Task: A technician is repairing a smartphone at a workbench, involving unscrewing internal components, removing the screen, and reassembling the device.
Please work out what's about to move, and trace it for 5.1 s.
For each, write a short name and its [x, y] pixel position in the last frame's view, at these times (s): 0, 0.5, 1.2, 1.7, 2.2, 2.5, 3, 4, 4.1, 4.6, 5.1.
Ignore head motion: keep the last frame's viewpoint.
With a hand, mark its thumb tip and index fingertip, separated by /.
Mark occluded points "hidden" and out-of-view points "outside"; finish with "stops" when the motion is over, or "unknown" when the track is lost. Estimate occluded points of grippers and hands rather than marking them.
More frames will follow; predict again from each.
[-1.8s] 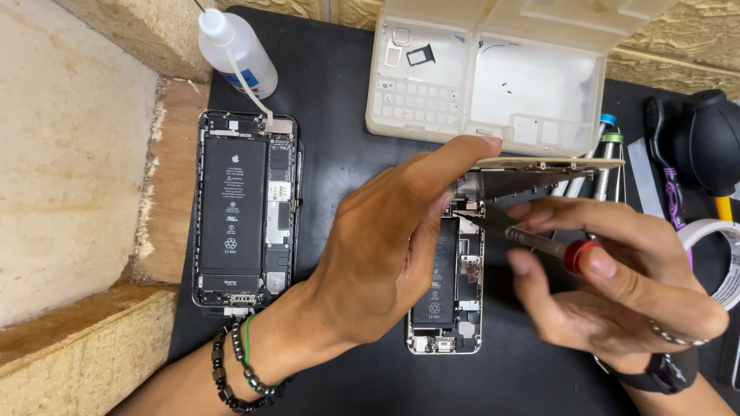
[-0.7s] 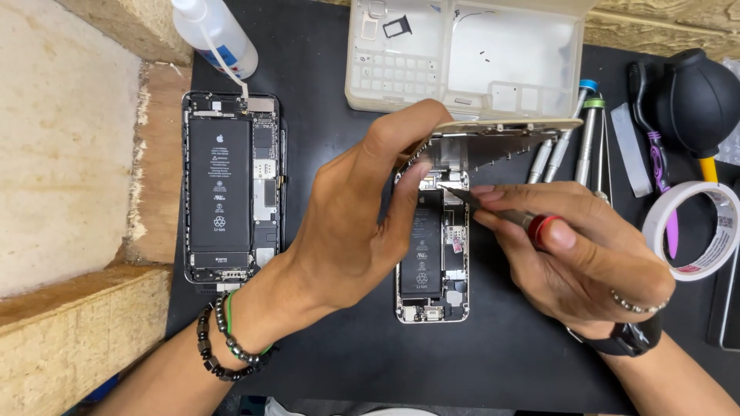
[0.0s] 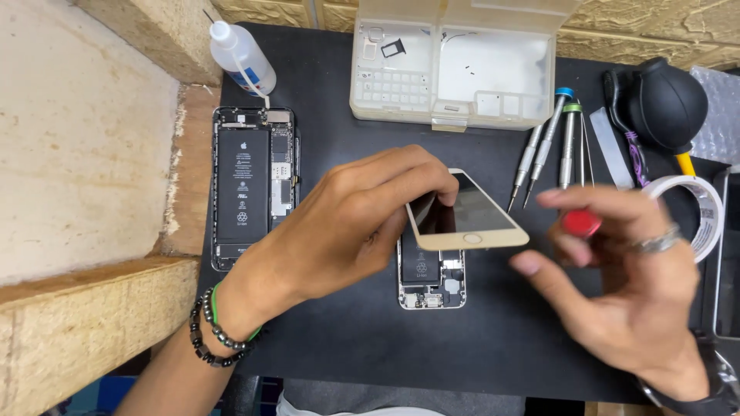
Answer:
white and gold iPhone: [439, 235] [442, 247] [435, 246] [430, 241] [429, 240] [430, 239] [432, 238] [436, 244] [438, 245] [429, 248] [435, 237]
red-capped silver screwdriver: [582, 224] [533, 326] [503, 343] [488, 337] [488, 339] [488, 338] [483, 340] [487, 343] [491, 337] [515, 256] [509, 258]
left hand: [387, 198]/[444, 204] [376, 225]/[446, 230] [379, 204]/[421, 172] [420, 252]/[421, 181] [423, 329]/[421, 186] [427, 317]/[423, 190] [426, 320]/[424, 180] [404, 312]/[425, 189] [405, 314]/[432, 185] [420, 284]/[439, 183] [443, 266]/[419, 169]
right hand: [523, 246]/[567, 197] [505, 294]/[496, 278] [488, 318]/[478, 294] [493, 308]/[467, 292] [488, 311]/[462, 291] [491, 306]/[462, 290] [460, 311]/[458, 288] [455, 317]/[457, 301] [453, 318]/[462, 297] [522, 272]/[510, 230] [487, 289]/[515, 248]

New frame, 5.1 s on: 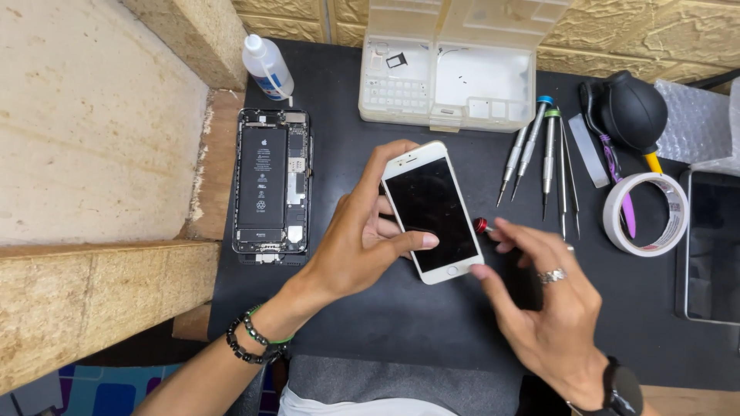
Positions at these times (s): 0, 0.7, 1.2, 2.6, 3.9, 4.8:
white and gold iPhone: [431, 213] [447, 215] [443, 248] [479, 254] [486, 270] [458, 283]
red-capped silver screwdriver: [495, 233] hidden hidden hidden hidden [551, 252]
left hand: [438, 237]/[418, 155] [436, 228]/[407, 177] [456, 251]/[452, 229] [494, 232]/[487, 243] [519, 236]/[496, 254] [504, 225]/[494, 254]
right hand: [477, 261]/[500, 224] [507, 263]/[498, 252] [506, 255]/[492, 240] [525, 245]/[510, 242] [528, 256]/[502, 259] [499, 309]/[528, 285]

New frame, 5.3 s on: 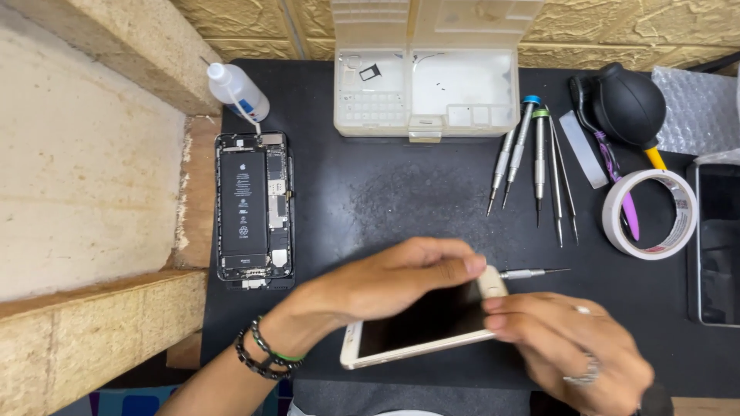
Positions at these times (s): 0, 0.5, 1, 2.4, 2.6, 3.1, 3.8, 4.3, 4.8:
white and gold iPhone: [424, 321] [476, 267] [489, 260] [508, 256] [497, 256] [486, 247] [461, 254] [514, 254] [536, 170]
left hand: [476, 261]/[482, 285] [439, 270]/[464, 252] [448, 302]/[469, 211] [495, 287]/[499, 272] [469, 282]/[476, 277] [475, 264]/[482, 259] [501, 285]/[501, 285] [558, 302]/[563, 234] [565, 153]/[556, 114]
right hand: [509, 331]/[503, 321] [546, 284]/[557, 284] [525, 277]/[520, 278] [530, 268]/[524, 265] [513, 278]/[523, 267] [542, 274]/[558, 269] [569, 253]/[514, 264] [562, 254]/[538, 235] [579, 141]/[549, 122]

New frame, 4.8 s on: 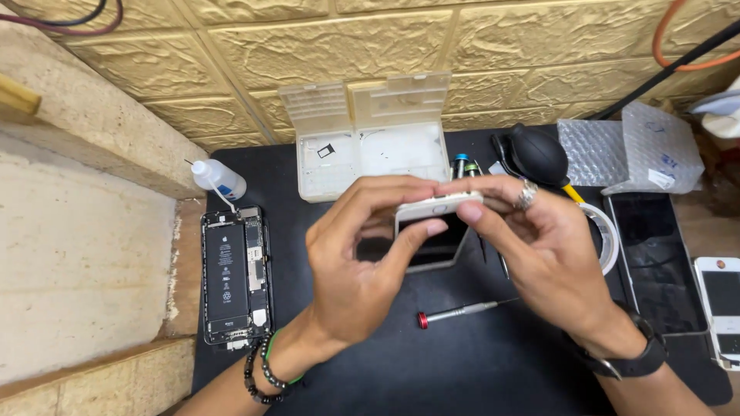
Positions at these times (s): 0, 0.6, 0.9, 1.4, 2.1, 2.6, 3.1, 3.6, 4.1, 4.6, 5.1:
white and gold iPhone: [431, 235] [426, 255] [424, 241] [425, 237] [423, 245] [413, 243] [411, 243] [413, 247] [412, 244] [418, 245] [424, 248]
left hand: [441, 222]/[427, 196] [436, 258]/[401, 205] [430, 247]/[452, 246] [427, 255]/[445, 228] [417, 254]/[429, 232] [398, 252]/[393, 232] [391, 255]/[390, 232] [395, 253]/[398, 235] [396, 249]/[404, 245] [393, 240]/[403, 220] [406, 249]/[409, 236]
right hand: [463, 208]/[445, 193] [463, 218]/[441, 207] [468, 201]/[434, 184] [471, 228]/[446, 210] [456, 246]/[441, 221] [446, 245]/[428, 228] [446, 245]/[434, 229] [447, 247]/[436, 233] [436, 257]/[429, 237] [456, 248]/[439, 224] [450, 244]/[440, 233]

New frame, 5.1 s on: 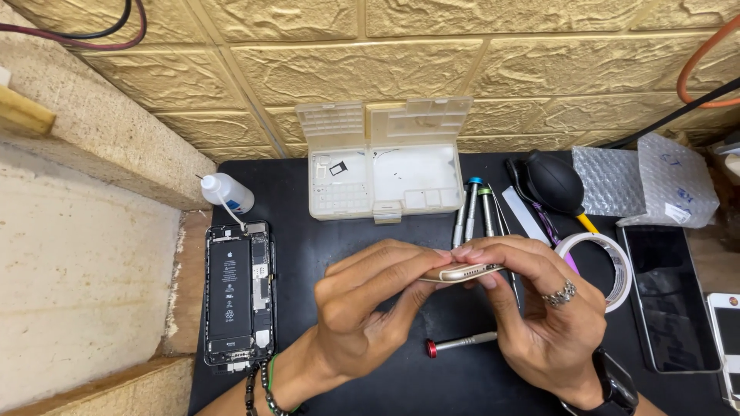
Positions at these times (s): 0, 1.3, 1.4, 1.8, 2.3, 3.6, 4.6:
white and gold iPhone: [458, 272] [449, 265] [456, 266] [474, 210] [415, 208] [407, 226] [431, 250]
left hand: [439, 272]/[444, 259] [418, 266]/[442, 252] [428, 272]/[446, 250] [439, 279]/[430, 200] [415, 233]/[362, 138] [401, 212]/[387, 152] [398, 220]/[414, 203]
right hand: [483, 268]/[473, 256] [485, 271]/[470, 251] [497, 261]/[478, 245] [544, 206]/[540, 194] [477, 250]/[468, 247] [472, 302]/[455, 271] [449, 297]/[479, 287]

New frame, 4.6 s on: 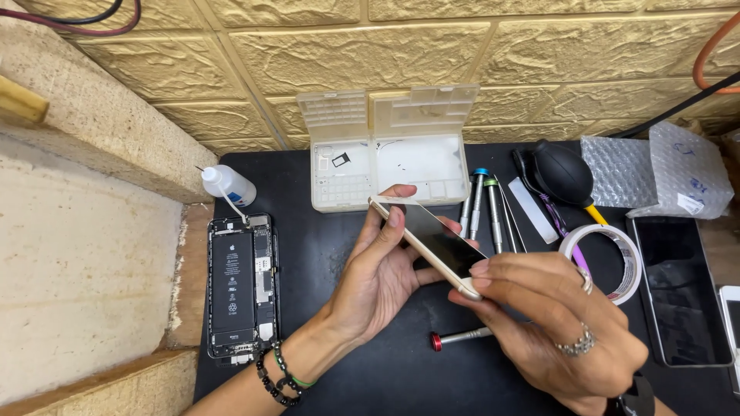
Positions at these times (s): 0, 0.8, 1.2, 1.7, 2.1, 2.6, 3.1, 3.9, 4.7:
white and gold iPhone: [430, 244] [424, 242] [418, 237] [401, 240] [412, 249] [413, 252] [409, 250] [401, 246] [384, 239]
left hand: [397, 213]/[414, 196] [377, 203]/[414, 190] [368, 198]/[398, 166] [410, 220]/[405, 183] [414, 221]/[427, 217] [401, 219]/[405, 209] [405, 226]/[389, 202] [431, 243]/[382, 187] [450, 263]/[347, 186]
right hand: [449, 292]/[480, 282] [462, 286]/[493, 279] [469, 285]/[475, 271] [461, 297]/[459, 281] [461, 288]/[469, 282] [445, 311]/[450, 294] [439, 313]/[447, 295] [453, 314]/[436, 299] [448, 312]/[435, 292]

